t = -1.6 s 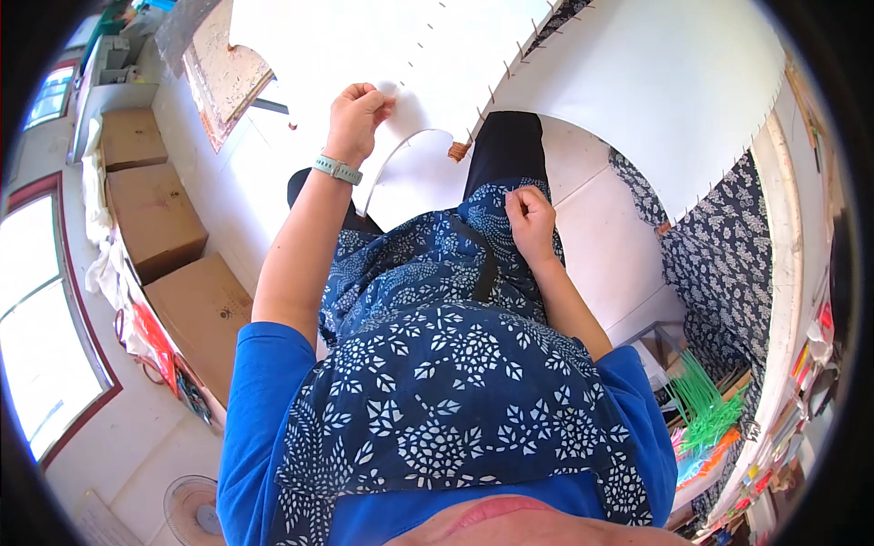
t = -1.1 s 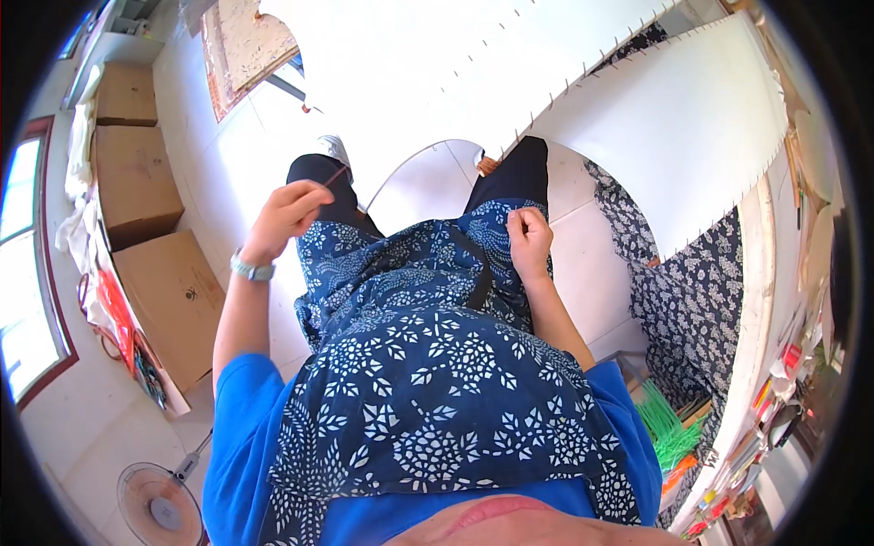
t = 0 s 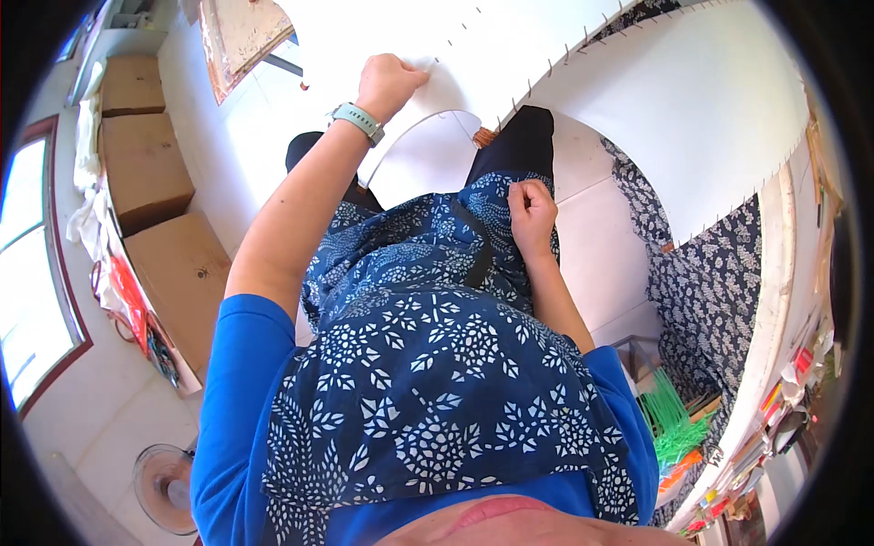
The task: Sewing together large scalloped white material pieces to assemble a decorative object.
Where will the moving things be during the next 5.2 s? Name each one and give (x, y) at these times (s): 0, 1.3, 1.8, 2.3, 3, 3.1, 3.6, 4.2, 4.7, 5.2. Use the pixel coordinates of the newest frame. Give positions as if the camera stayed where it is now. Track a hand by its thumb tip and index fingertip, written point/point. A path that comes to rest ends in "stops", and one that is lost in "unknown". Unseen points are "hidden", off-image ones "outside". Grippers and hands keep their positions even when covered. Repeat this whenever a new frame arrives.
sewing needle: (429, 66) (404, 75) hidden hidden hidden hidden hidden (372, 121) (322, 129) (308, 132)
thin white thread: hidden hidden hidden hidden (417, 89) (413, 87) (399, 104) (405, 104) (354, 137) (344, 108)
left hand: (425, 78)/(415, 82) (396, 71)/(397, 79) (331, 138)/(335, 143) (432, 74)/(422, 71) (406, 155)/(406, 154) (411, 156)/(412, 155) (438, 183)/(435, 161) (385, 158)/(398, 144) (337, 146)/(351, 131) (324, 143)/(339, 127)
right hand: (514, 185)/(516, 195) (515, 186)/(517, 197) (513, 187)/(516, 198) (520, 185)/(521, 197) (496, 169)/(486, 161) (479, 158)/(468, 153) (445, 168)/(441, 166) (415, 136)/(400, 129) (360, 133)/(359, 130) (362, 104)/(361, 100)

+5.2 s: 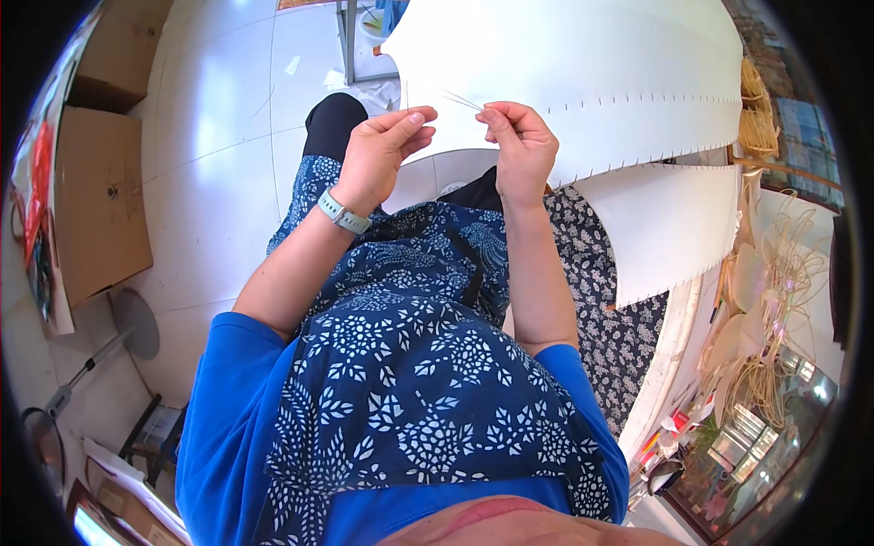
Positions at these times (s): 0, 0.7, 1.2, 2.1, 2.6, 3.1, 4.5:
sewing needle: (407, 96) (431, 87) (459, 127) (442, 104) (439, 109) (453, 108) (459, 111)
thin white thread: (466, 102) (472, 102) (464, 101) (466, 113) (456, 121) (464, 115) (465, 110)
left hand: (420, 116)/(434, 111) (440, 112)/(449, 108) (460, 149)/(462, 147) (440, 119)/(449, 118) (449, 117)/(451, 118) (457, 122)/(458, 118) (459, 125)/(456, 117)
right hand: (486, 112)/(486, 107) (476, 113)/(475, 113) (474, 112)/(471, 110) (476, 123)/(473, 121) (464, 122)/(463, 119) (467, 120)/(477, 123) (471, 115)/(478, 118)

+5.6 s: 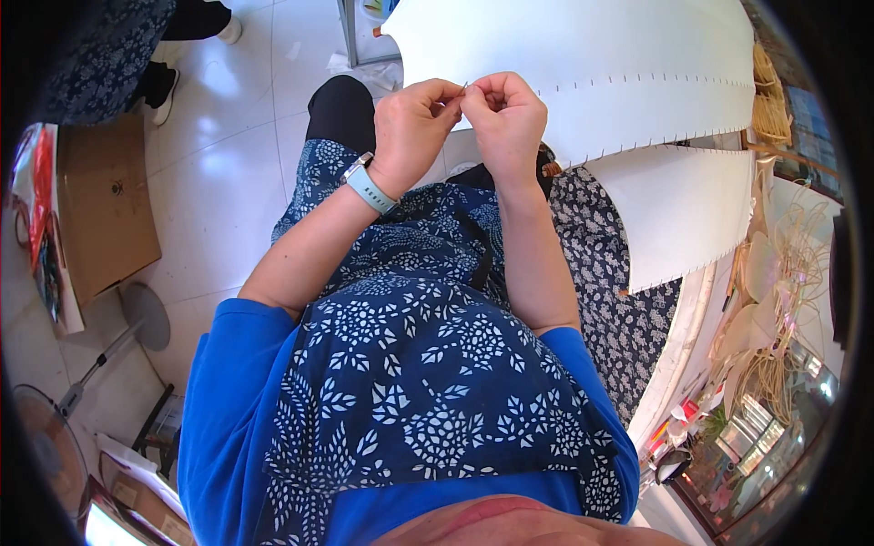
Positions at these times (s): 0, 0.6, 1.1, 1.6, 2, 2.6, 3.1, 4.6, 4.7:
left hand: (462, 100)/(459, 95) (470, 105)/(470, 101) (477, 108)/(476, 102) (479, 111)/(479, 107) (465, 113)/(467, 109) (468, 128)/(469, 127) (462, 127)/(471, 117) (446, 123)/(441, 123) (445, 124)/(440, 123)
right hand: (469, 89)/(470, 91) (488, 92)/(489, 95) (494, 87)/(494, 91) (488, 97)/(489, 102) (475, 100)/(472, 102) (477, 118)/(475, 119) (478, 117)/(475, 120) (457, 123)/(460, 124) (455, 124)/(457, 124)

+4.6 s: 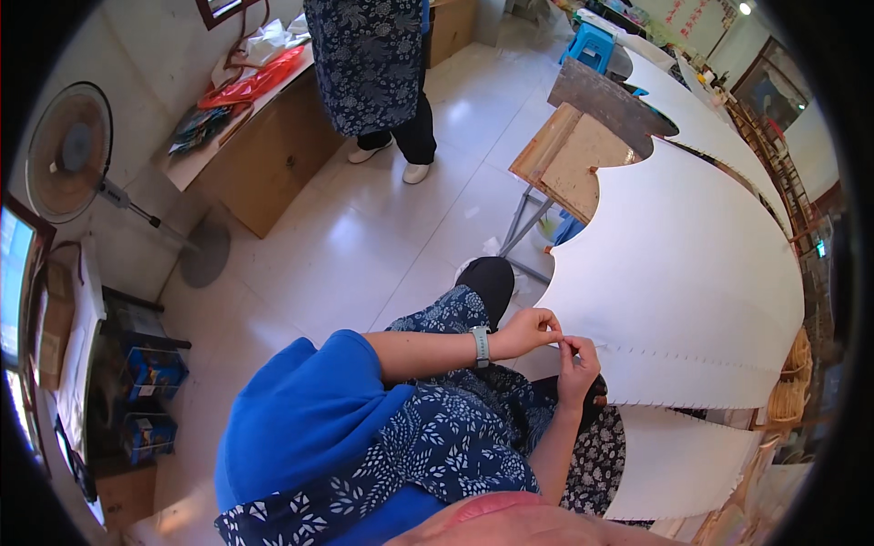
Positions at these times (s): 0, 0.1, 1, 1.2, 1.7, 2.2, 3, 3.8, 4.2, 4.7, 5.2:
left hand: (559, 338)/(555, 336) (558, 337)/(555, 336) (560, 327)/(556, 332) (558, 310)/(562, 317) (569, 328)/(567, 329) (571, 328)/(571, 329) stops
right hand: (565, 341)/(566, 342) (564, 341)/(565, 341) (573, 340)/(574, 341) (589, 336)/(587, 337) (583, 334)/(581, 336) stops

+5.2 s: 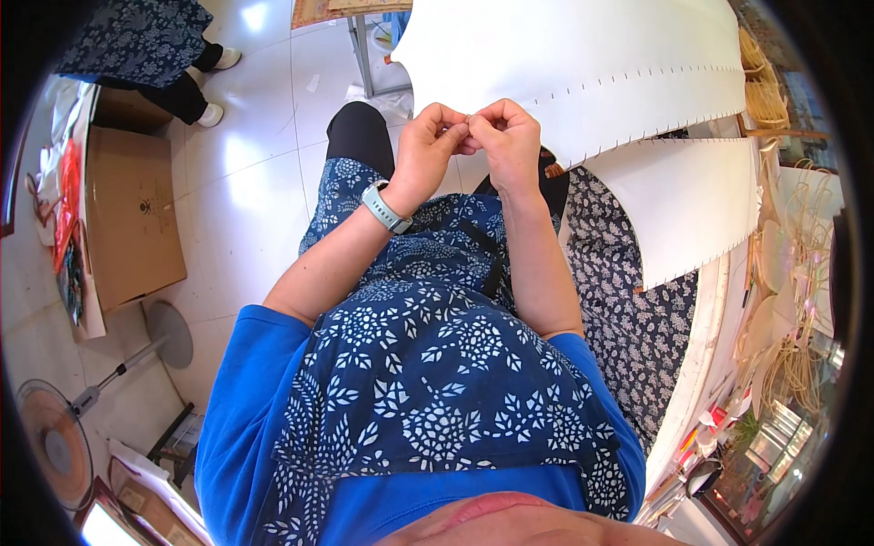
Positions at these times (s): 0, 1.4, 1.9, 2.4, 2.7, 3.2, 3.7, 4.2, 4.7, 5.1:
sewing needle: (467, 120) hidden (464, 123) (466, 119) (466, 119) (467, 119) (465, 115) (461, 152) (464, 123) (461, 134)

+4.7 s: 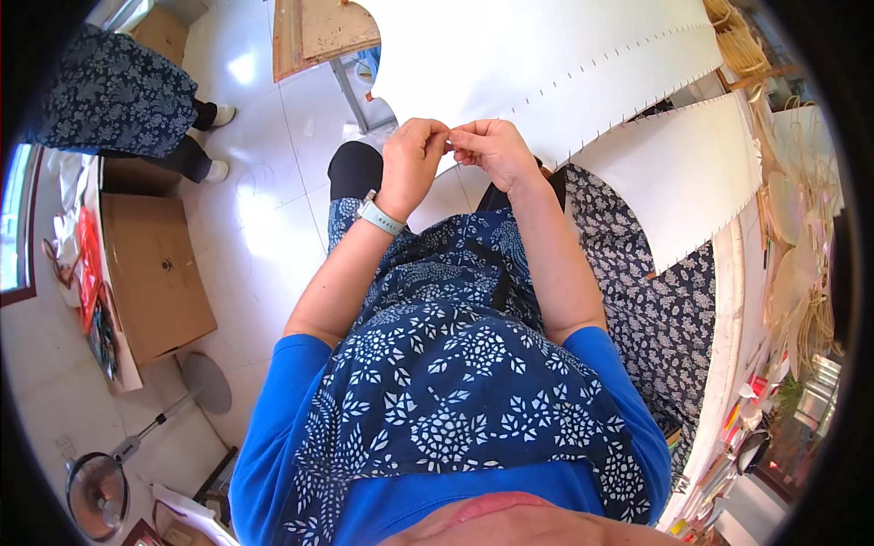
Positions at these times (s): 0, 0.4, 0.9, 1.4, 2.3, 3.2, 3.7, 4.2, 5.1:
sewing needle: (445, 147) (445, 158) (445, 172) (446, 185) (465, 187) (457, 180) (483, 181) (517, 108) (507, 120)
thin white thread: (449, 139) (452, 130) (505, 117) (499, 125) (498, 134) (488, 136) (493, 136) (506, 116) (502, 123)
left hand: (443, 136)/(442, 134) (448, 130)/(441, 129) (445, 130)/(444, 134) (450, 143)/(451, 150) (456, 186)/(456, 191) (420, 174)/(425, 180) (462, 180)/(466, 185) (483, 161)/(490, 163) (496, 142)/(500, 138)
right hand: (452, 133)/(449, 137) (454, 130)/(449, 132) (452, 139)/(446, 140) (470, 156)/(470, 142) (475, 193)/(471, 191) (490, 184)/(491, 182) (506, 145)/(501, 150) (529, 100)/(522, 100) (518, 110)/(511, 113)

